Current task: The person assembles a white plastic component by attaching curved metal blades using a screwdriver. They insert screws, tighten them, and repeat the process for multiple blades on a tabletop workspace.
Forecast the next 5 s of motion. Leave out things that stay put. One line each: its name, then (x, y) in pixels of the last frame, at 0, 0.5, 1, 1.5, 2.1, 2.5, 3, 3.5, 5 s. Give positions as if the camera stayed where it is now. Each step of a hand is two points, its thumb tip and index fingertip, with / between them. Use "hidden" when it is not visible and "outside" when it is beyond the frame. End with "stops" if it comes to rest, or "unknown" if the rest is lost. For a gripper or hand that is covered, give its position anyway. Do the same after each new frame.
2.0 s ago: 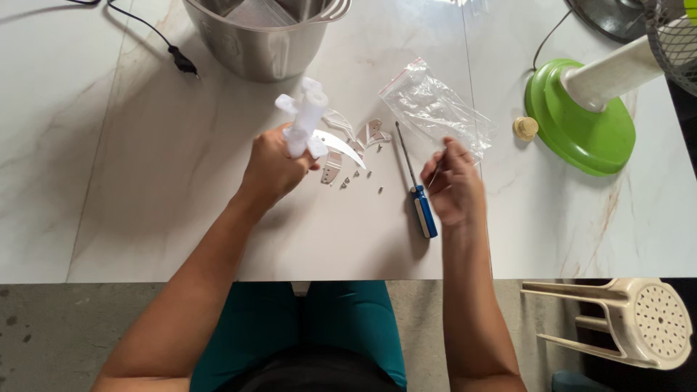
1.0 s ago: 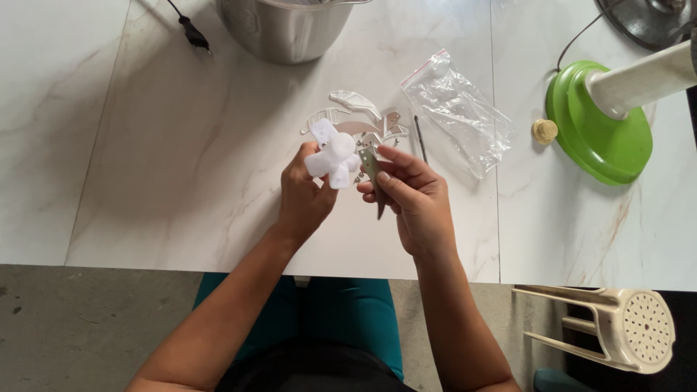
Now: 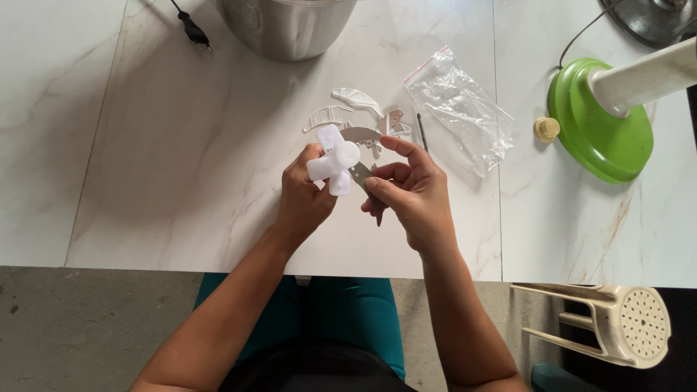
white plastic blade shaft: (339, 160) (338, 163) (349, 169) (349, 169) (356, 156) (319, 158) (314, 166) (342, 189) (331, 158)
curved metal blade: (371, 191) (368, 194) (378, 208) (370, 212) (363, 206) (340, 203) (331, 196) hidden (337, 209)
left hand: (345, 171)/(333, 158) (349, 177)/(341, 165) (348, 180)/(347, 163) (348, 178)/(346, 163) (342, 180)/(331, 141) (337, 188)/(342, 180) (324, 186)/(323, 173) (332, 216)/(336, 196) (337, 188)/(341, 185)
right hand: (370, 180)/(382, 142) (366, 181)/(367, 151) (371, 182)/(365, 160) (369, 184)/(364, 181) (369, 180)/(364, 184) (348, 182)/(344, 180) (365, 201)/(367, 187) (378, 181)/(395, 163) (396, 169)/(390, 188)

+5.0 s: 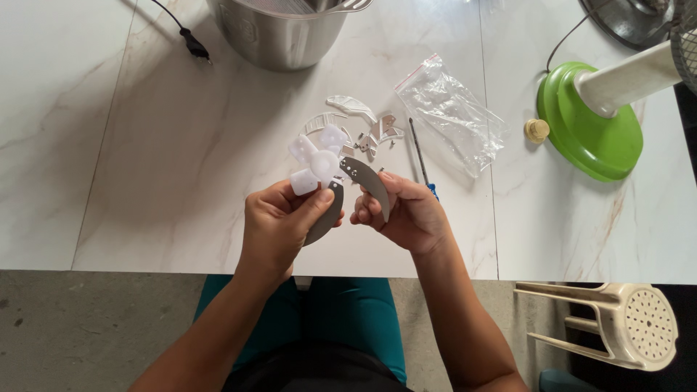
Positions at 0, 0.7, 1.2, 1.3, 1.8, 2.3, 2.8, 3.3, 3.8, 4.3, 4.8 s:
white plastic blade shaft: (321, 163) (324, 158) (362, 115) (366, 114) (364, 93) (336, 76) (354, 87) (361, 88) (385, 104) (390, 106) (386, 110)
curved metal blade: (328, 215) (331, 211) (358, 168) (361, 167) (360, 149) (337, 128) (352, 137) (356, 139) (371, 155) (377, 163) (375, 165)
small metal screw: hidden hidden hidden hidden hidden hidden hidden hidden (385, 123) (388, 132) (387, 138)
left hand: (327, 194)/(332, 190) (328, 190)/(333, 187) (358, 142)/(361, 135) (361, 143)/(364, 138) (363, 127)/(366, 120) (338, 112)/(340, 108) (350, 124)/(351, 120) (354, 125)/(355, 125) (380, 131)/(375, 144) (384, 139)/(383, 145) (382, 140)/(380, 149)
right hand: (387, 173)/(381, 192) (386, 168)/(374, 185) (371, 145)/(381, 124) (371, 141)/(376, 119) (388, 120)/(396, 95) (393, 167)/(394, 161) (394, 162)/(392, 157) (384, 163)/(386, 162) (394, 133)/(391, 132) (399, 138)/(395, 136) (397, 141)/(395, 142)

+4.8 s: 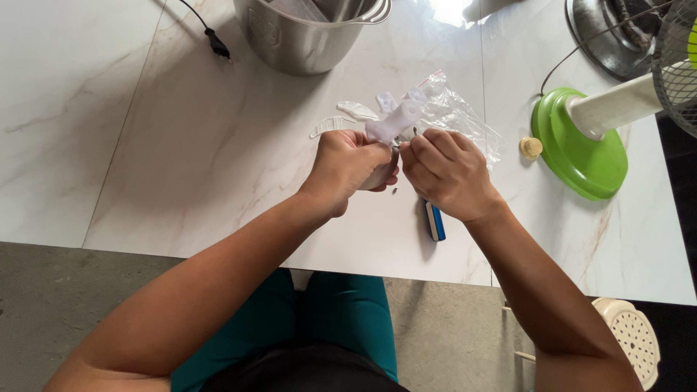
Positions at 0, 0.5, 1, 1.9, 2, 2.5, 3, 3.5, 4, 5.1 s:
white plastic blade shaft: (396, 120) (402, 125) (399, 126) (370, 103) (365, 101) (372, 107) (374, 115) (378, 122) (386, 126) (391, 132)
curved metal blade: (382, 171) (384, 174) (385, 176) (364, 151) (360, 148) (363, 156) (366, 162) (370, 168) (375, 170) (379, 177)
small metal screw: (396, 146) (395, 150) (394, 154) (430, 161) hidden hidden hidden hidden hidden hidden
left hand: (391, 148)/(388, 156) (394, 153)/(389, 162) (393, 155)/(393, 161) (366, 135)/(367, 136) (360, 134)/(364, 134) (364, 138)/(368, 138) (366, 145)/(369, 145) (372, 152)/(374, 152) (377, 152)/(378, 154) (386, 156)/(383, 167)
right hand: (406, 149)/(404, 150) (401, 156)/(398, 152) (399, 157)/(395, 148) (440, 154)/(437, 147) (437, 170)/(434, 163) (437, 158)/(434, 149) (442, 162)/(435, 153) (442, 166)/(440, 160) (441, 163)/(440, 160) (394, 155)/(390, 150)

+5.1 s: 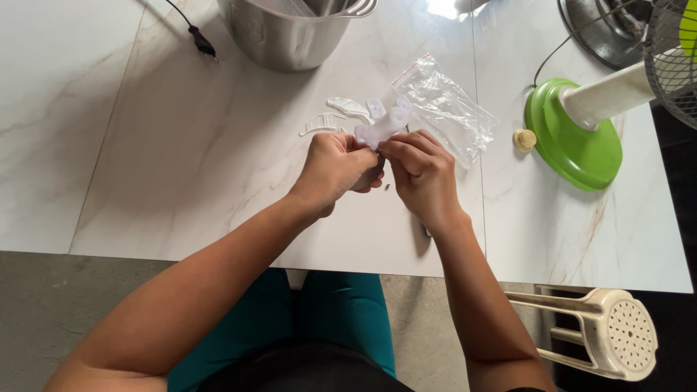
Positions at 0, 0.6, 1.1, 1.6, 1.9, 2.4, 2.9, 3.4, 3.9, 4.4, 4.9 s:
white plastic blade shaft: (383, 126) (385, 128) (386, 125) (385, 122) (384, 123) (379, 127) (379, 126) (364, 110) (385, 112) stops
curved metal blade: (372, 172) (372, 173) (373, 171) (375, 170) (373, 172) (370, 180) (370, 177) (356, 163) (372, 164) stops
small metal screw: hidden (380, 151) hidden hidden hidden hidden (379, 151) (365, 137) (387, 136) stops
left hand: (378, 151)/(376, 162) (378, 148)/(381, 161) (381, 145)/(382, 157) (383, 141)/(383, 157) (380, 142)/(380, 156) (382, 155)/(380, 162) (376, 155)/(378, 161) (361, 147)/(363, 142) (383, 145)/(385, 148) stops
right hand: (387, 150)/(382, 145) (393, 159)/(384, 149) (392, 149)/(395, 147) (386, 149)/(388, 148) (383, 146)/(385, 153) (381, 149)/(384, 153) (389, 149)/(385, 150) (431, 204)/(451, 183) (407, 155)/(389, 136) stops

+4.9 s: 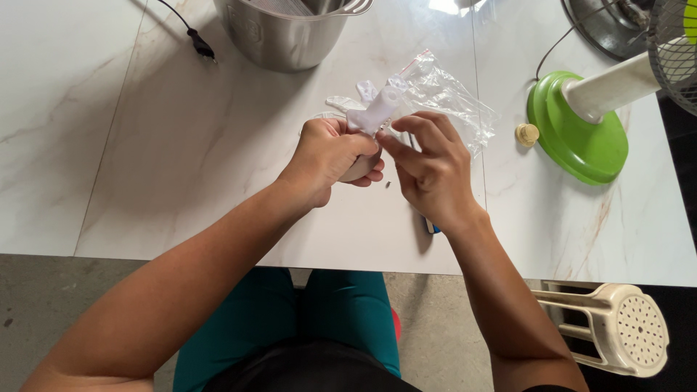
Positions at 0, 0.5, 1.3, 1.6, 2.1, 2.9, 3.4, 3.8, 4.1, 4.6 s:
white plastic blade shaft: (377, 112) (378, 112) (365, 100) (370, 103) (373, 105) (374, 106) (382, 114) (374, 118) (366, 112) (359, 113)
curved metal blade: (366, 163) (367, 163) (351, 151) (354, 156) (358, 157) (360, 159) (362, 165) (356, 169) (351, 164) (344, 165)
blue-handled screwdriver: (423, 184) (423, 184) (437, 178) (511, 94) (452, 99) (443, 102) (461, 88) (448, 80) (430, 80) (419, 82)
small metal screw: (379, 135) (378, 135) (363, 126) (368, 128) (370, 129) (372, 132) hidden hidden hidden hidden
left hand: (374, 144)/(375, 143) (376, 143)/(377, 146) (358, 138)/(361, 136) (361, 141)/(366, 140) (363, 142)/(367, 141) (363, 143)/(367, 144) (366, 152)/(370, 150) (361, 153)/(364, 153) (357, 146)/(360, 147) (349, 147)/(356, 149)
right hand: (399, 151)/(378, 135) (398, 149)/(381, 135) (442, 197)/(431, 183) (550, 88)/(621, 54) (479, 90)/(555, 37) (469, 95)/(542, 40) (507, 74)/(536, 18) (481, 62)/(514, 19) (491, 41)/(475, 17) (478, 48)/(477, 12)

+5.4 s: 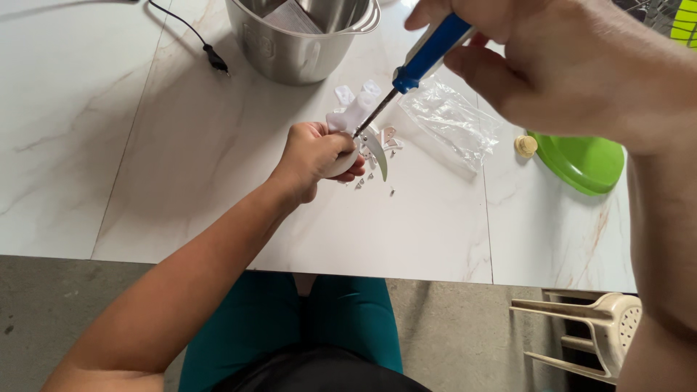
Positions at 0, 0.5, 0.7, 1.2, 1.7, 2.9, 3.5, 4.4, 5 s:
white plastic blade shaft: (354, 112) (365, 109) (351, 105) (336, 108) (336, 103) (327, 101) (325, 108) (324, 101) (320, 103)
blue-handled screwdriver: (405, 79) (431, 65) (419, 79) (438, 141) (430, 183) (424, 186) (413, 180) (414, 185) (408, 175)
left hand: (350, 142)/(353, 148) (359, 142)/(363, 145) (350, 132)/(353, 137) (335, 136)/(335, 135) (337, 132)/(333, 126) (327, 135)/(322, 128) (316, 133)/(311, 129) (319, 132)/(316, 125) (312, 130)/(306, 125)
right hand: (454, 60)/(432, 26) (453, 4)/(478, 21) (475, 51)/(499, 51) (507, 146)/(466, 125) (460, 185)/(444, 189) (432, 209)/(443, 190) (432, 206)/(445, 182) (424, 213)/(434, 186) (430, 202)/(442, 171)

